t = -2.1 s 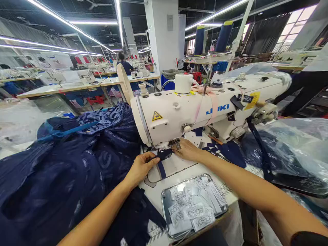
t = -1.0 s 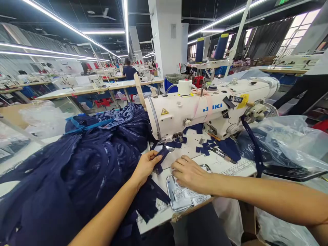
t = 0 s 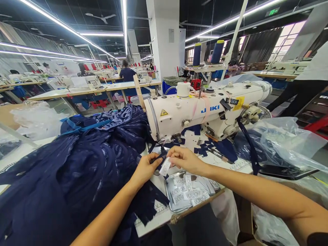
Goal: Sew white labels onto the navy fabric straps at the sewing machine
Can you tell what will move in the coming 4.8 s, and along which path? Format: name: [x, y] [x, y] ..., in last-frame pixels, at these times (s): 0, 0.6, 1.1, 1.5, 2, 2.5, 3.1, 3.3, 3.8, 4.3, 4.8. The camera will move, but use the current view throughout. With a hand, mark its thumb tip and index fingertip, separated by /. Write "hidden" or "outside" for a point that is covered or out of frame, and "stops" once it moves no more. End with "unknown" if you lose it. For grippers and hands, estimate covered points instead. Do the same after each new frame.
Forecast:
navy fabric strap: [160, 161] [156, 165] [157, 162] [159, 161] [165, 152] [163, 158] [164, 158] stops
white label: [166, 167] [160, 159] [161, 159] [163, 161] hidden hidden hidden hidden hidden hidden hidden
small navy fabric tab: hidden hidden hidden hidden hidden [171, 156] [166, 152] [167, 151] stops
left hand: [166, 159]/[164, 163] [164, 157]/[163, 159] [165, 158]/[164, 158] [165, 162]/[163, 165] [165, 156]/[165, 158] [162, 162]/[160, 165] [161, 163]/[159, 167] [162, 162]/[161, 164] [165, 161]/[163, 164] [165, 161]/[164, 164] [163, 166]/[165, 166]
right hand: [170, 159]/[169, 158] [166, 149]/[168, 153] [162, 152]/[166, 155] [171, 155]/[169, 154] [198, 130]/[196, 132] [173, 149]/[168, 149] [170, 155]/[171, 156] [170, 154]/[170, 157] [169, 154]/[169, 158] [171, 159]/[166, 159] [173, 157]/[167, 156]

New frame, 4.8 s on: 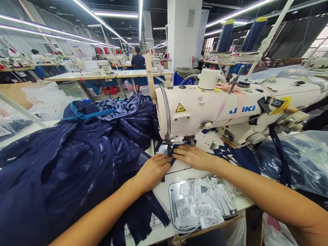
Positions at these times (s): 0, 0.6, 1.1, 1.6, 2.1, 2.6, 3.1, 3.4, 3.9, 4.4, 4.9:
navy fabric strap: [172, 157] [172, 152] [171, 152] [173, 149] [165, 151] [170, 148] [168, 152] [169, 151] [168, 151] stops
left hand: [168, 169]/[170, 168] [171, 161]/[173, 162] [170, 159]/[174, 160] [171, 157]/[175, 158] [154, 153]/[163, 147] [171, 153]/[170, 156] [159, 152]/[162, 153] [161, 155]/[168, 150] [165, 160]/[165, 158] [163, 160]/[165, 157] [163, 162]/[171, 155]
right hand: [181, 159]/[173, 157] [182, 153]/[173, 151] [182, 151]/[173, 148] [180, 148]/[172, 147] [174, 164]/[173, 154] [178, 155]/[172, 153] [179, 155]/[174, 155] [179, 156]/[174, 155] [179, 158]/[174, 155] stops

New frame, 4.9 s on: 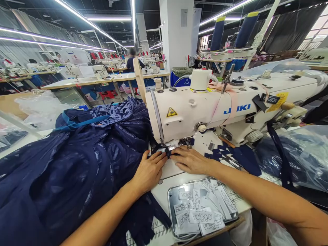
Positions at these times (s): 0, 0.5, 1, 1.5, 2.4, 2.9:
left hand: [160, 167]/[169, 159] [157, 167]/[168, 158] [158, 160]/[165, 152] [160, 154]/[162, 149] [160, 153]/[162, 151] [160, 150]/[163, 148]
right hand: [176, 163]/[170, 159] [175, 163]/[169, 157] [174, 160]/[170, 151] [181, 164]/[181, 159] [181, 158]/[179, 161] [177, 159]/[176, 161]

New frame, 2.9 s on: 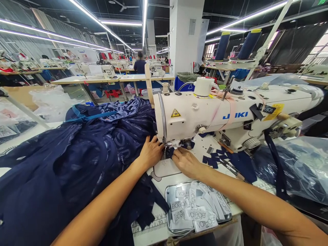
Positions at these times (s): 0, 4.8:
pile of navy garments: [87, 165] [49, 213]
left hand: [161, 149]/[164, 147] [74, 212]/[66, 225]

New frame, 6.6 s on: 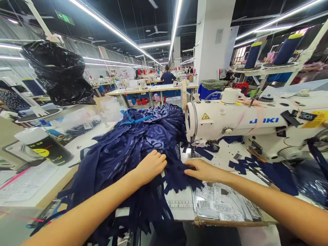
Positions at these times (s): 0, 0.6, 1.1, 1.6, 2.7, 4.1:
navy fabric strap: hidden hidden hidden [181, 161] [189, 159] [186, 166]
pile of navy garments: [136, 154] [140, 149] [127, 151] [127, 152] [130, 149] [130, 149]
left hand: [161, 166]/[161, 167] [141, 204]/[162, 195] [176, 159]/[177, 160] [166, 164]/[170, 171] [189, 158]/[187, 159] [193, 157]/[192, 160]
right hand: [185, 173]/[188, 174] [187, 166]/[183, 164] [187, 188]/[183, 181] [208, 150]/[203, 150] [211, 151]/[209, 150] [192, 152]/[195, 154]

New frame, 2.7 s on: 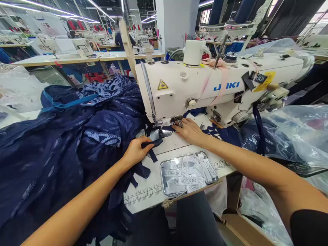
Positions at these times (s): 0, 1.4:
navy fabric strap: [153, 145] [146, 158]
right hand: [177, 131]/[175, 130] [152, 140]/[157, 140]

